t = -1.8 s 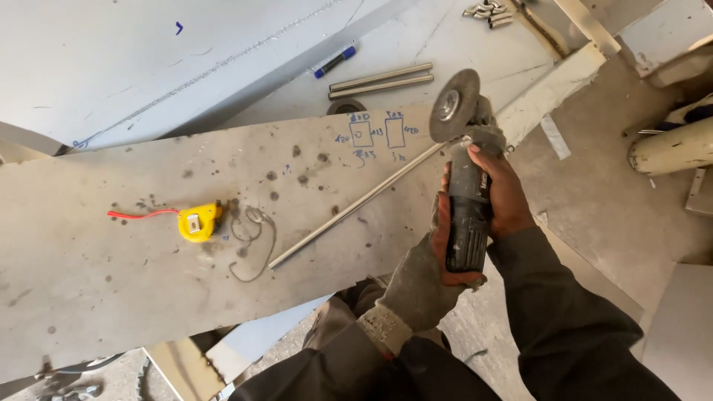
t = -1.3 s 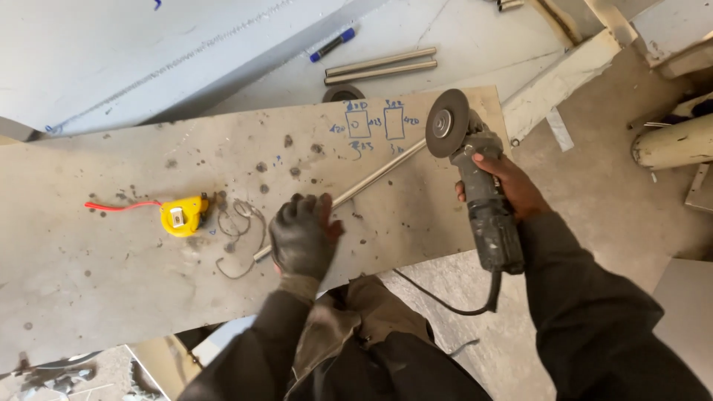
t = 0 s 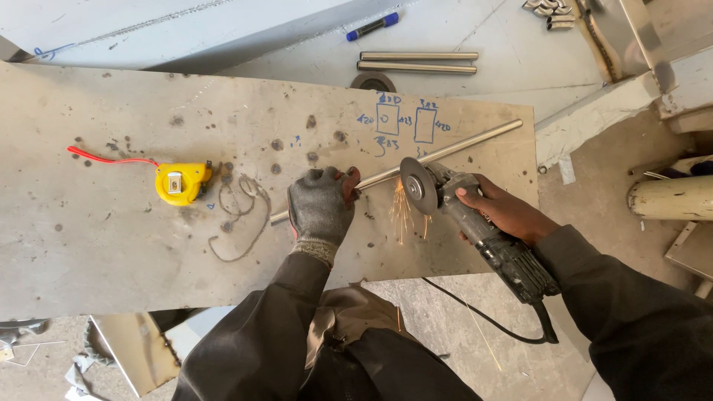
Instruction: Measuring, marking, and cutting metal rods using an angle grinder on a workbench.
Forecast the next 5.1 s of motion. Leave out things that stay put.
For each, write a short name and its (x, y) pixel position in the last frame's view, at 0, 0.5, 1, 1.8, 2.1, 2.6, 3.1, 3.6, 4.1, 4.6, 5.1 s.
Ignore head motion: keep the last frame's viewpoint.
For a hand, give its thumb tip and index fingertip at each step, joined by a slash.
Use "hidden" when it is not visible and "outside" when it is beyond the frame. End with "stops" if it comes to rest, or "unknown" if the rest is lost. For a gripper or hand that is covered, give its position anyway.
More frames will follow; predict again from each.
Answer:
left hand: (359, 188)/(346, 186) (358, 190)/(345, 189) (356, 197)/(353, 184) (358, 196)/(358, 187) (358, 193)/(353, 185) (362, 188)/(357, 182) (358, 192)/(357, 181) (357, 192)/(358, 181) (358, 189)/(358, 174) (374, 183)/(361, 182) (366, 189)/(366, 180)
right hand: (461, 192)/(457, 184) (459, 188)/(456, 180) (451, 185)/(452, 177) (448, 182)/(452, 173) (454, 173)/(457, 163) (465, 189)/(465, 179) (455, 187)/(451, 178) (449, 188)/(451, 176) (442, 188)/(453, 174) (466, 184)/(464, 177) (457, 186)/(462, 176)

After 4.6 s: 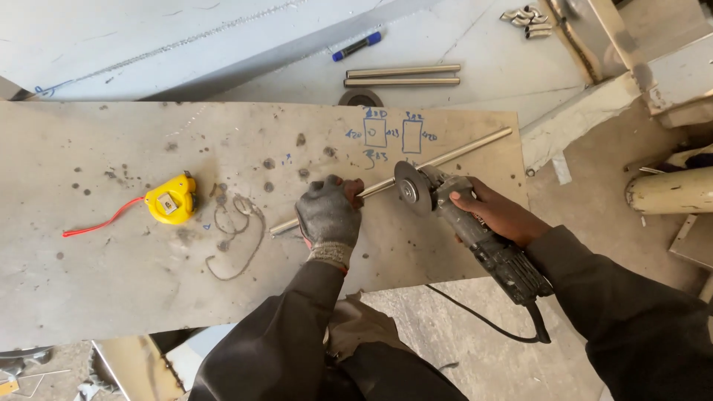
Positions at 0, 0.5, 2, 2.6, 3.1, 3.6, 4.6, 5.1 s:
left hand: (364, 195)/(352, 195) (357, 201)/(356, 193) (363, 198)/(359, 181) (366, 195)/(361, 189) (367, 189)/(363, 178) (367, 194)/(367, 183) (366, 201)/(363, 192) (369, 194)/(365, 185)

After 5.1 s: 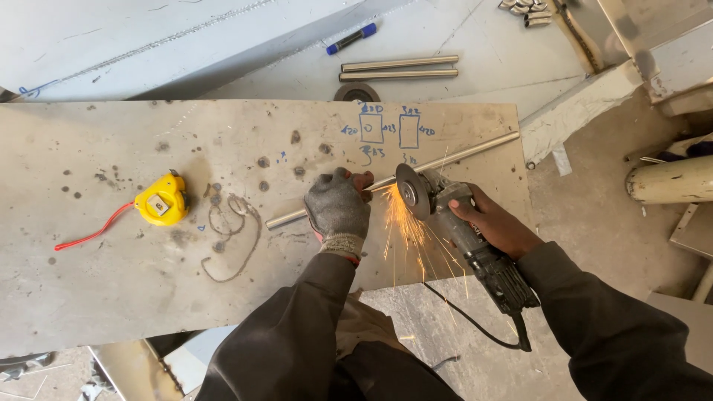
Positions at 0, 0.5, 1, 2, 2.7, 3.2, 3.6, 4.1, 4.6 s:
corded angle grinder: (469, 236) (468, 228) (478, 205) (559, 308) (627, 280) (624, 243) (610, 234) (591, 237) (580, 237)
shiny metal rod: (390, 182) (388, 181) (336, 197) (329, 202) (487, 192) (513, 171) (499, 175) (501, 174) (489, 175)
left hand: (368, 191)/(364, 182) (368, 195)/(367, 182) (368, 197)/(362, 179) (379, 187)/(374, 172) (524, 197)/(530, 185) (537, 172)/(546, 161) (522, 176)/(530, 161) (531, 175)/(527, 168) (521, 178)/(516, 170)
right hand: (451, 199)/(447, 187) (453, 193)/(450, 184) (464, 168)/(458, 154) (573, 267)/(553, 254) (639, 248)/(615, 240) (622, 209)/(604, 203) (609, 206)/(596, 197) (582, 227)/(585, 199) (574, 229)/(577, 202)

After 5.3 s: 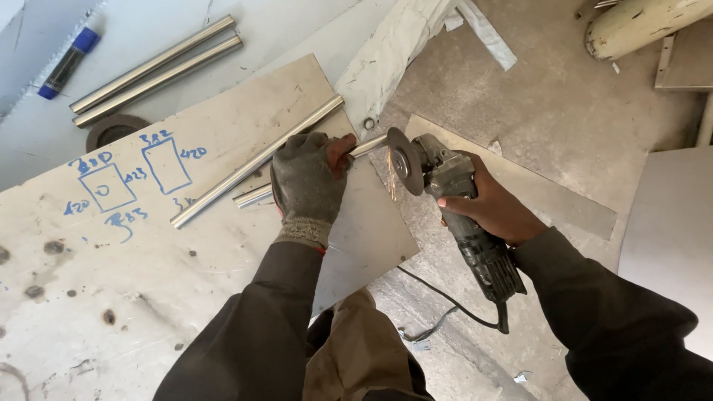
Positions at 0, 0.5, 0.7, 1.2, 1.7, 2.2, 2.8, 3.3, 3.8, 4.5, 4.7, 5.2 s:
corded angle grinder: (463, 214) (451, 203) (450, 203) (445, 205) (458, 210) (448, 207) (456, 212) (457, 216) (451, 211) (445, 214) (456, 213) (454, 213)
left hand: (350, 152)/(345, 138) (349, 154)/(344, 152) (350, 151)/(339, 149) (354, 153)/(342, 150) (352, 157)/(347, 141) (355, 156)/(349, 155) (356, 169)/(355, 144) (358, 157)/(345, 154) (354, 160)/(342, 156) (356, 161)/(360, 141) (353, 168)/(358, 132) (356, 166)/(362, 146)
right hand: (443, 206)/(449, 154) (435, 195)/(442, 147) (434, 194)/(439, 149) (431, 197)/(435, 153) (440, 204)/(445, 154) (430, 206)/(440, 155) (437, 200)/(441, 160) (441, 207)/(445, 160) (435, 209)/(443, 157) (423, 204)/(427, 169) (436, 203)/(443, 176) (437, 209)/(444, 160)

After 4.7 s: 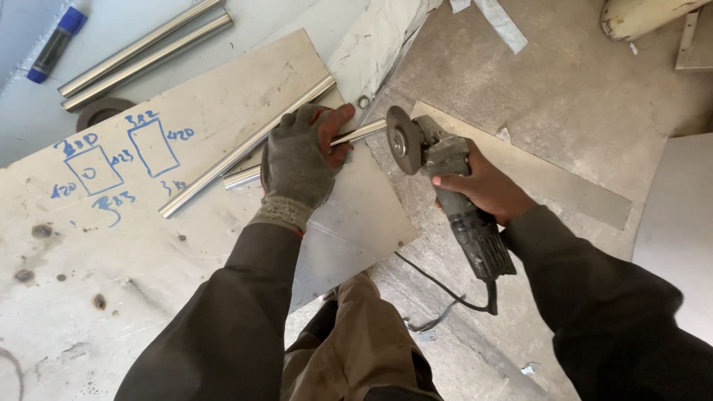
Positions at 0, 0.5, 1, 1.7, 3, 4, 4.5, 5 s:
left hand: (347, 148)/(351, 108) (351, 147)/(357, 125) (353, 148)/(358, 122) (350, 141)/(344, 121) (352, 146)/(348, 112) (355, 135)/(338, 135) (353, 140)/(345, 135) (346, 139)/(340, 130)
right hand: (434, 183)/(442, 155) (434, 188)/(442, 137) (430, 186)/(442, 137) (439, 191)/(448, 136) (435, 183)/(444, 136) (430, 179)/(439, 130) (429, 187)/(438, 136) (422, 183)/(434, 139)

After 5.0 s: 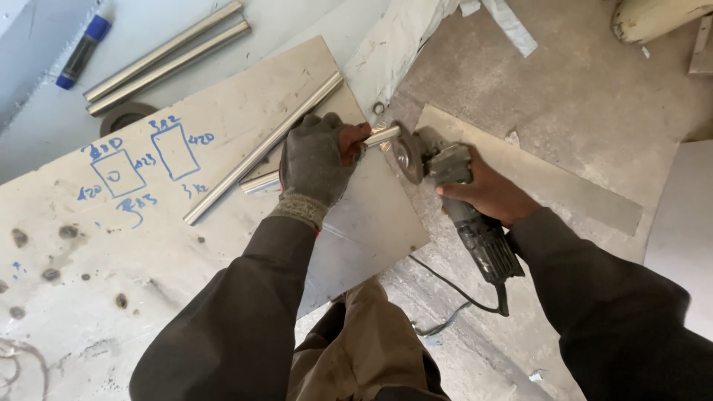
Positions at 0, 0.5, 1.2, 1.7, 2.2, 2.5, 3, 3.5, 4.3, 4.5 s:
corded angle grinder: (460, 200) (468, 204) (452, 206) (467, 175) (457, 200) (454, 163) (460, 177) (455, 194) (456, 177) (451, 175)
left hand: (360, 146)/(354, 137) (368, 152)/(355, 137) (358, 139)/(355, 132) (351, 153)/(347, 133) (351, 146)/(350, 129) (361, 155)/(351, 133) (355, 149)/(354, 134) (360, 161)/(368, 128) (360, 149)/(358, 131) (361, 152)/(354, 137)
right hand: (435, 189)/(446, 145) (448, 195)/(458, 144) (429, 194)/(440, 154) (440, 181)/(460, 111) (443, 205)/(468, 144) (439, 173)/(466, 104) (446, 188)/(479, 124) (444, 202)/(477, 143) (441, 192)/(480, 130) (438, 190)/(473, 129)

